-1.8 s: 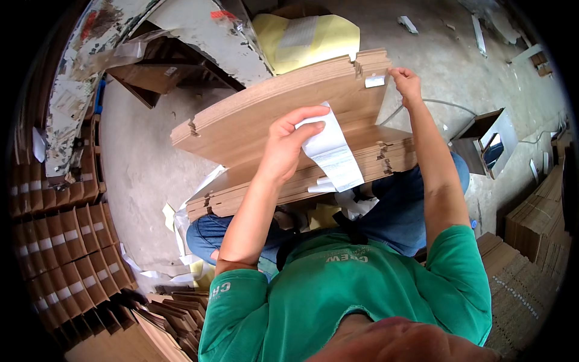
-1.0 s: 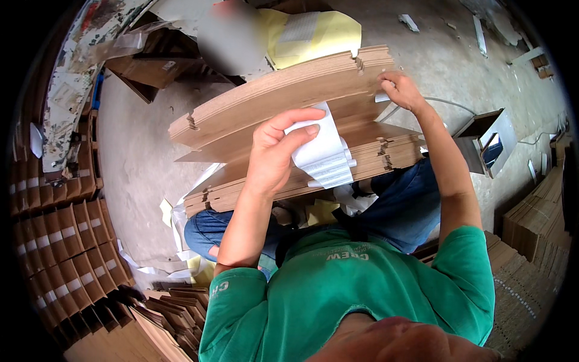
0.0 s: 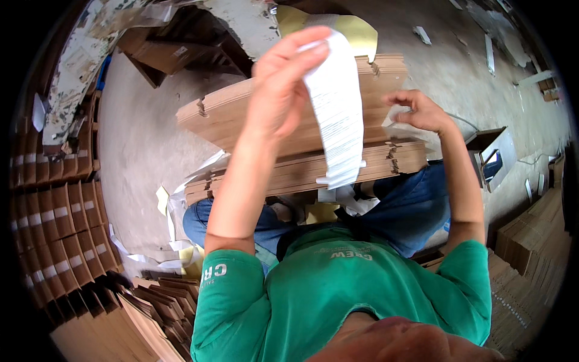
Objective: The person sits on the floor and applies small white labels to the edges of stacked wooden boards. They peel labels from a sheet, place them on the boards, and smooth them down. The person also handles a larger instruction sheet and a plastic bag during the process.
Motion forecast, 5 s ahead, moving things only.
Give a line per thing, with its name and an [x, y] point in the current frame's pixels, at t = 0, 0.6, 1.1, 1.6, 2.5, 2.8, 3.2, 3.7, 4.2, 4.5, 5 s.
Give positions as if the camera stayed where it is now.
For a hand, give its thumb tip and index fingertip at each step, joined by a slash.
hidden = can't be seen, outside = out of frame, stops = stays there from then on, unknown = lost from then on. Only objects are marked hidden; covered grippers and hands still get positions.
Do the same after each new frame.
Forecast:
long white label strip: [337, 109] [352, 135] [356, 142] [365, 150] [345, 139] [350, 120] [355, 128] [358, 141] [365, 150] [366, 147] [351, 136]
notched wooden board: [294, 122] [294, 122] [294, 122] [294, 122] [287, 113] [299, 140] [308, 157] hidden hidden hidden hidden
small white label: hidden hidden [361, 108] [389, 85] [391, 86] hidden hidden hidden hidden hidden hidden
small white label: hidden hidden hidden hidden hidden hidden hidden [353, 102] [390, 84] stops
left hand: [320, 48]/[325, 31] [345, 102]/[352, 87] [339, 87]/[347, 99] [373, 102]/[381, 86] [343, 106]/[344, 83] [346, 78]/[349, 61] [351, 87]/[352, 72] [349, 94]/[353, 96] [372, 102]/[383, 87] [368, 99]/[378, 83] [348, 97]/[351, 83]
right hand: [394, 117]/[383, 101] [360, 103]/[363, 93] [374, 109]/[375, 109] [395, 84]/[397, 83] [403, 73]/[406, 76] [408, 99]/[410, 104] [365, 109]/[361, 110] [371, 107]/[372, 105] [396, 83]/[400, 82] [397, 80]/[404, 80] [403, 72]/[405, 76]

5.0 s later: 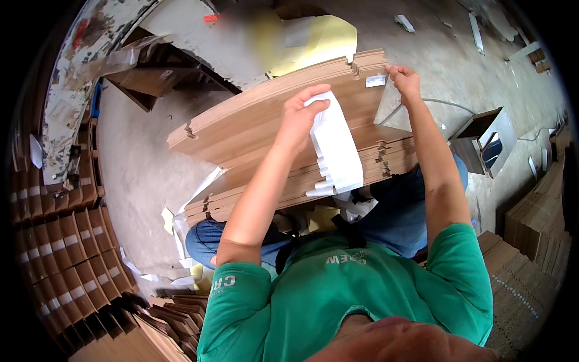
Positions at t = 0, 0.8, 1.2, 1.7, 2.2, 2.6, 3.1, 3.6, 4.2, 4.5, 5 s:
long white label strip: [336, 145] [330, 159] [327, 137] [337, 145] [347, 149] [354, 153] [356, 145] [331, 144] [341, 137] [342, 145] [347, 156]
notched wooden board: [270, 127] [264, 145] [287, 180] hidden hidden hidden hidden hidden hidden hidden hidden
notched wooden board: hidden [269, 127] [269, 127] [269, 127] [269, 127] [269, 127] [269, 127] [266, 134] [294, 170] hidden hidden
small white label: hidden hidden hidden hidden [345, 113] [376, 79] [377, 82] [377, 82] hidden hidden hidden
left hand: [328, 105]/[329, 90] [331, 119]/[337, 104] [307, 81]/[306, 62] [324, 111]/[328, 94] [321, 102]/[325, 105] [357, 105]/[368, 87] [351, 101]/[354, 82] [319, 106]/[318, 86] [334, 94]/[340, 80] [339, 102]/[345, 90] [336, 110]/[343, 97]
right hand: [387, 67]/[389, 71] [380, 99]/[391, 87] [375, 123]/[370, 112] [345, 111]/[347, 99] [360, 112]/[361, 106] [382, 79]/[384, 78] [395, 69]/[398, 70] [392, 70]/[392, 71] [348, 115]/[345, 113] [354, 102]/[354, 91] [382, 84]/[384, 83]

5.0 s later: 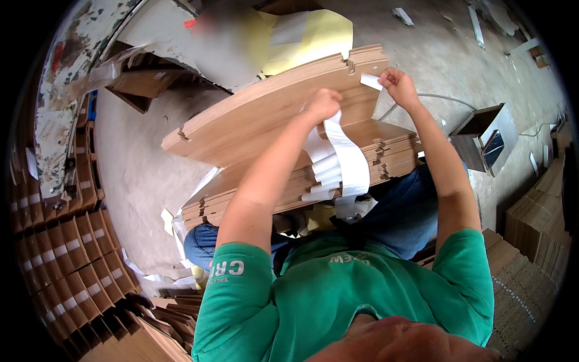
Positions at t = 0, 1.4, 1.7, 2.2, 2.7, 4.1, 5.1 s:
long white label strip: [344, 156] [320, 149] [327, 142] [339, 152] [343, 156] [329, 144] [343, 156]
notched wooden board: [269, 120] [252, 146] [283, 180] hidden hidden hidden hidden
left hand: [332, 109]/[338, 95] [296, 101]/[295, 82] [312, 85]/[311, 64] [330, 108]/[336, 93] [330, 105]/[332, 99] [301, 70]/[308, 60] [328, 105]/[330, 99]
right hand: [380, 81]/[382, 80] [391, 72]/[390, 73] [373, 97]/[370, 100] [345, 107]/[346, 98] [378, 83]/[380, 84] [372, 85]/[370, 90] [373, 87]/[375, 87]

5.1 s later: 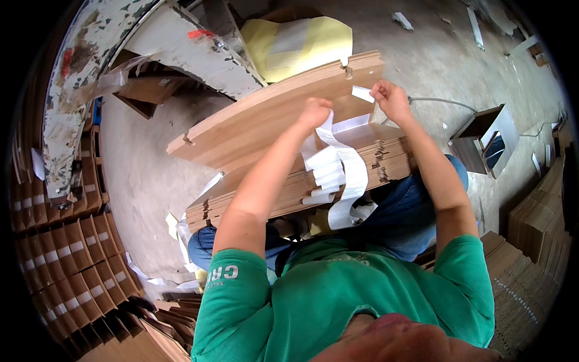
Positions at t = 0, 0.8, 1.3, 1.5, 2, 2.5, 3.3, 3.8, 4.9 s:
long white label strip: [344, 161] [349, 155] [260, 140] [222, 191] [168, 265] [176, 279] [131, 242] [153, 251] [150, 218]
notched wooden board: [270, 125] [270, 125] [271, 118] [276, 136] [261, 176] hidden hidden hidden hidden
small white label: [363, 93] [369, 81] [369, 81] [376, 94] hidden hidden hidden hidden hidden
left hand: [329, 111]/[330, 105] [345, 102]/[351, 81] [215, 181]/[215, 154] [163, 260]/[157, 234] [126, 347]/[122, 341] [93, 322]/[87, 322] [107, 294]/[98, 285] [108, 290]/[104, 282] [105, 245]/[86, 212]
right hand: [373, 92]/[374, 92] [389, 70]/[396, 71] [381, 67]/[387, 68] [389, 78]/[389, 81] [325, 143]/[324, 134] [298, 216]/[300, 212] [342, 190]/[319, 182] [301, 81]/[298, 71] [238, 192]/[236, 186]

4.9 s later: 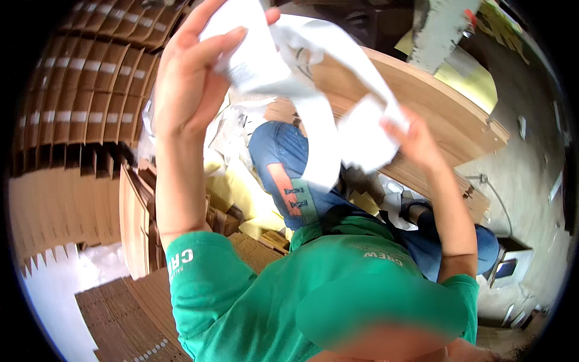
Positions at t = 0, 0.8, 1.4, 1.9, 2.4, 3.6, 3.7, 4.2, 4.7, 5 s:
long white label strip: [299, 68] [423, 167] [425, 182] [425, 172] [430, 171] [432, 173] [435, 172] [459, 162] [471, 165] [486, 153]
notched wooden board: [421, 104] [421, 104] [421, 104] [421, 104] [421, 104] [421, 104] [421, 104] [422, 103] [419, 105] [406, 134]
small white label: hidden hidden [441, 159] [486, 147] [484, 141] [488, 140] [487, 142] [487, 142] [487, 142] hidden
left hand: [244, 32]/outside [436, 140]/[442, 121] [437, 164]/[445, 156] [455, 128]/[453, 127] [470, 146]/[478, 140] [468, 143]/[478, 138] [472, 148]/[479, 141] [471, 123]/[476, 114] [482, 133]/[489, 116] [489, 138]/[495, 99]
right hand: [380, 127]/[374, 120] [430, 190]/[428, 175] [446, 171]/[452, 165] [489, 149]/[490, 150] [487, 144]/[488, 145] [494, 145]/[500, 151] [501, 152]/[505, 160] [498, 141]/[498, 145] [498, 142]/[499, 144] [497, 163]/[495, 167]

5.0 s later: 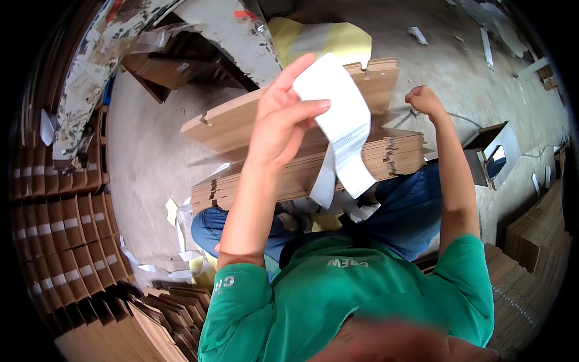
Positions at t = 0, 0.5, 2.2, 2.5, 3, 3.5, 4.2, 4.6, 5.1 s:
long white label strip: [340, 118] [355, 136] [351, 141] [346, 113] [350, 134] [354, 142] [349, 136] [349, 134] [357, 151]
notched wooden board: [303, 145] [308, 158] hidden hidden hidden hidden hidden hidden hidden
notched wooden board: [253, 122] [253, 122] [285, 113] [308, 148] hidden hidden hidden hidden hidden
small white label: hidden hidden hidden hidden hidden [351, 109] [379, 81] stops
left hand: [325, 104]/[314, 60] [346, 104]/[351, 85] [344, 106]/[350, 86] [342, 104]/[339, 69] [352, 106]/[357, 91] [355, 108]/[358, 103] [363, 104]/[372, 84] [355, 108]/[356, 87] [354, 136]/[357, 113]
right hand: [405, 93]/[406, 97] [359, 112]/[358, 107] [399, 73]/[398, 76] [404, 97]/[405, 101] [363, 108]/[362, 94] [366, 112]/[367, 108] [382, 80]/[387, 80] [396, 72]/[400, 76] [391, 70]/[394, 72]

